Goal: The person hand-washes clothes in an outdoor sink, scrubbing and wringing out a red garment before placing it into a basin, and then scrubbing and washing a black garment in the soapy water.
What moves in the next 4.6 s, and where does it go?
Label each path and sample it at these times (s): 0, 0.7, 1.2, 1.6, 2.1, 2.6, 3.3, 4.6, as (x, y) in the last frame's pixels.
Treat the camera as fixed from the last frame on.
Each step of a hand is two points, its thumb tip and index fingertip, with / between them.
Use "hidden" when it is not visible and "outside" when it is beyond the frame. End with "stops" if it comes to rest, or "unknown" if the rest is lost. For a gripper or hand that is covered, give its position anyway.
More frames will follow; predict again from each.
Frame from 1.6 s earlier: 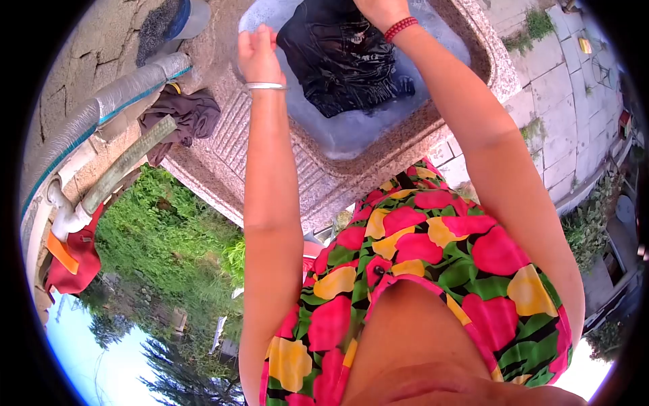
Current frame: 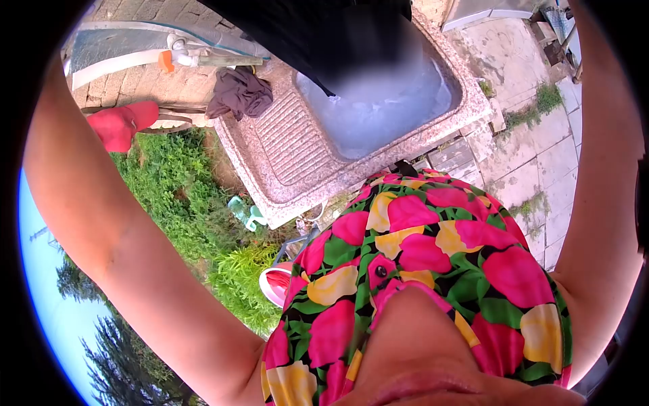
black garment: hidden (376, 84) (376, 91) (355, 78) (351, 2) (347, 30) (271, 137) (280, 144)

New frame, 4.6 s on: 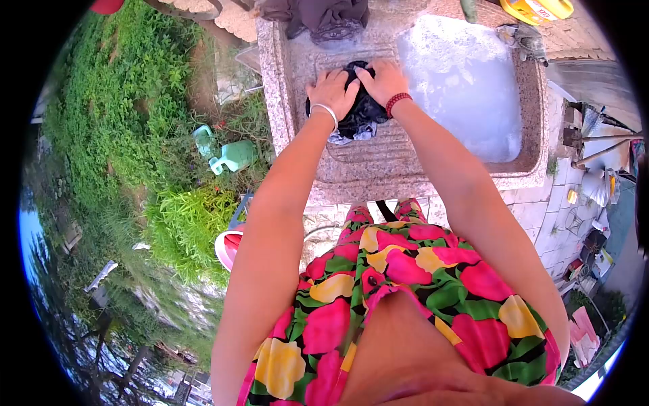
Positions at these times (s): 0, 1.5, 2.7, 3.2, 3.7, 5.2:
black garment: (355, 105) (355, 141) (341, 141) (351, 131) (352, 119) (353, 134)
left hand: (356, 82)/(346, 80) (364, 164)/(356, 155) (362, 147)/(356, 136) (363, 140)/(354, 129) (352, 96)/(342, 90) (354, 121)/(349, 120)
right hand: (363, 71)/(370, 69) (366, 151)/(371, 146) (365, 133)/(367, 126) (366, 124)/(369, 116) (355, 82)/(361, 83) (356, 112)/(360, 112)

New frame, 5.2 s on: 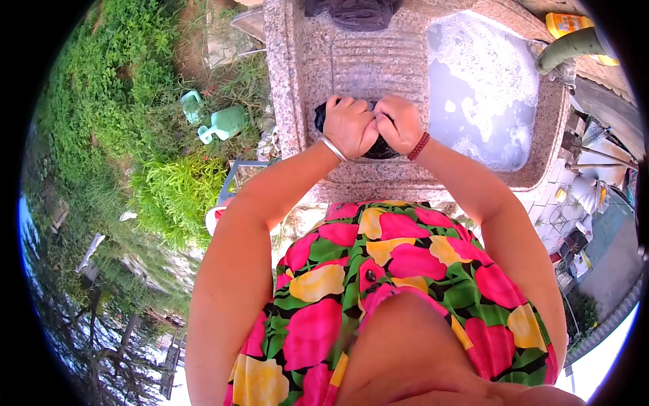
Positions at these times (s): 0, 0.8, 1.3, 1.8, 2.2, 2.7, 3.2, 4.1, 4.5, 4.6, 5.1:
black garment: (367, 132) (381, 139) (374, 140) (374, 140) (374, 140) (393, 145) (480, 100) (491, 109) (492, 150) (491, 151) (502, 156)
left hand: (375, 126)/(368, 123) (390, 149)/(355, 125) (385, 145)/(359, 128) (382, 137)/(355, 120) (397, 164)/(360, 126) (379, 168)/(363, 145) (463, 104)/(443, 90) (482, 111)/(468, 99) (522, 135)/(506, 120) (514, 139)/(497, 127) (531, 162)/(515, 158)
right hand: (379, 118)/(382, 117) (437, 149)/(433, 130) (488, 71)/(488, 75) (484, 124)/(486, 118) (451, 135)/(444, 117) (462, 142)/(455, 138) (552, 129)/(550, 120) (524, 151)/(530, 142) (535, 197)/(537, 187) (539, 197)/(541, 186) (546, 182)/(557, 167)

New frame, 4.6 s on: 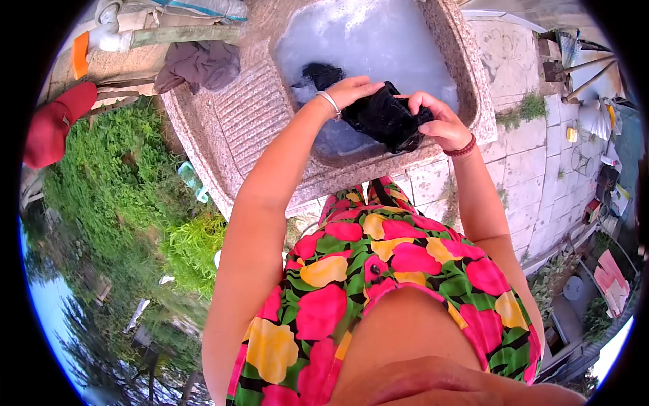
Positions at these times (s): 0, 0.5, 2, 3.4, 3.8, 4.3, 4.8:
black garment: (377, 114) (373, 111) hidden (357, 78) (343, 88) (357, 91) outside
left hand: (379, 86)/(374, 86) (356, 96)/(363, 105) unknown
right hand: (420, 127)/(418, 113) (427, 104)/(422, 76) unknown

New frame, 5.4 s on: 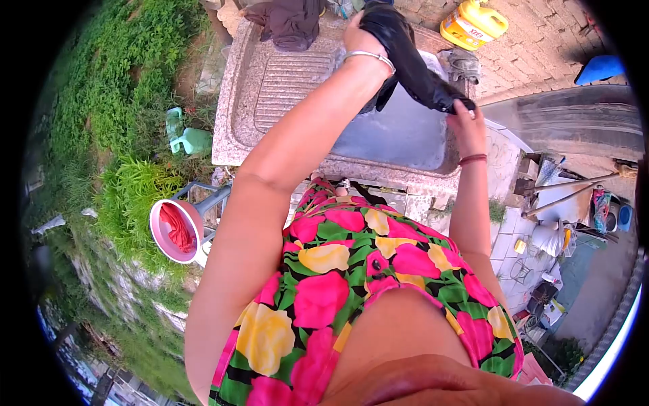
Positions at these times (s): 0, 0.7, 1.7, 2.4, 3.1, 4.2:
black garment: (411, 63) (288, 73) (277, 97) (277, 95) (272, 96) (279, 97)
left hand: (367, 12)/(384, 13) (266, 67)/(273, 61) (272, 96)/(270, 91) (276, 100)/(273, 96) (275, 104)/(273, 101) (281, 98)/(275, 97)
right hand: (460, 103)/(469, 97) (313, 61)/(305, 57) (279, 94)/(286, 86) (282, 91)/(287, 91) (279, 91)/(284, 89) (286, 89)/(293, 88)

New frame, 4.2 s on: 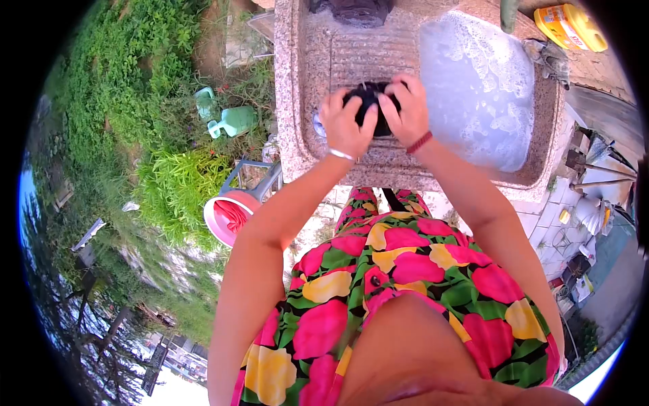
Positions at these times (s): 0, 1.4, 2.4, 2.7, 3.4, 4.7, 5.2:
black garment: (369, 107) (372, 111) (371, 96) (373, 98) (394, 97) stops
left hand: (373, 109)/(361, 103) (373, 122)/(366, 118) (371, 105)/(364, 104) (366, 90)/(360, 95) (367, 85)/(361, 90) stops
right hand: (380, 97)/(387, 94) (381, 110)/(385, 105) (380, 95)/(383, 94) (374, 80)/(378, 81) (460, 105)/(465, 100) (468, 88)/(467, 87) (468, 91)/(466, 90)

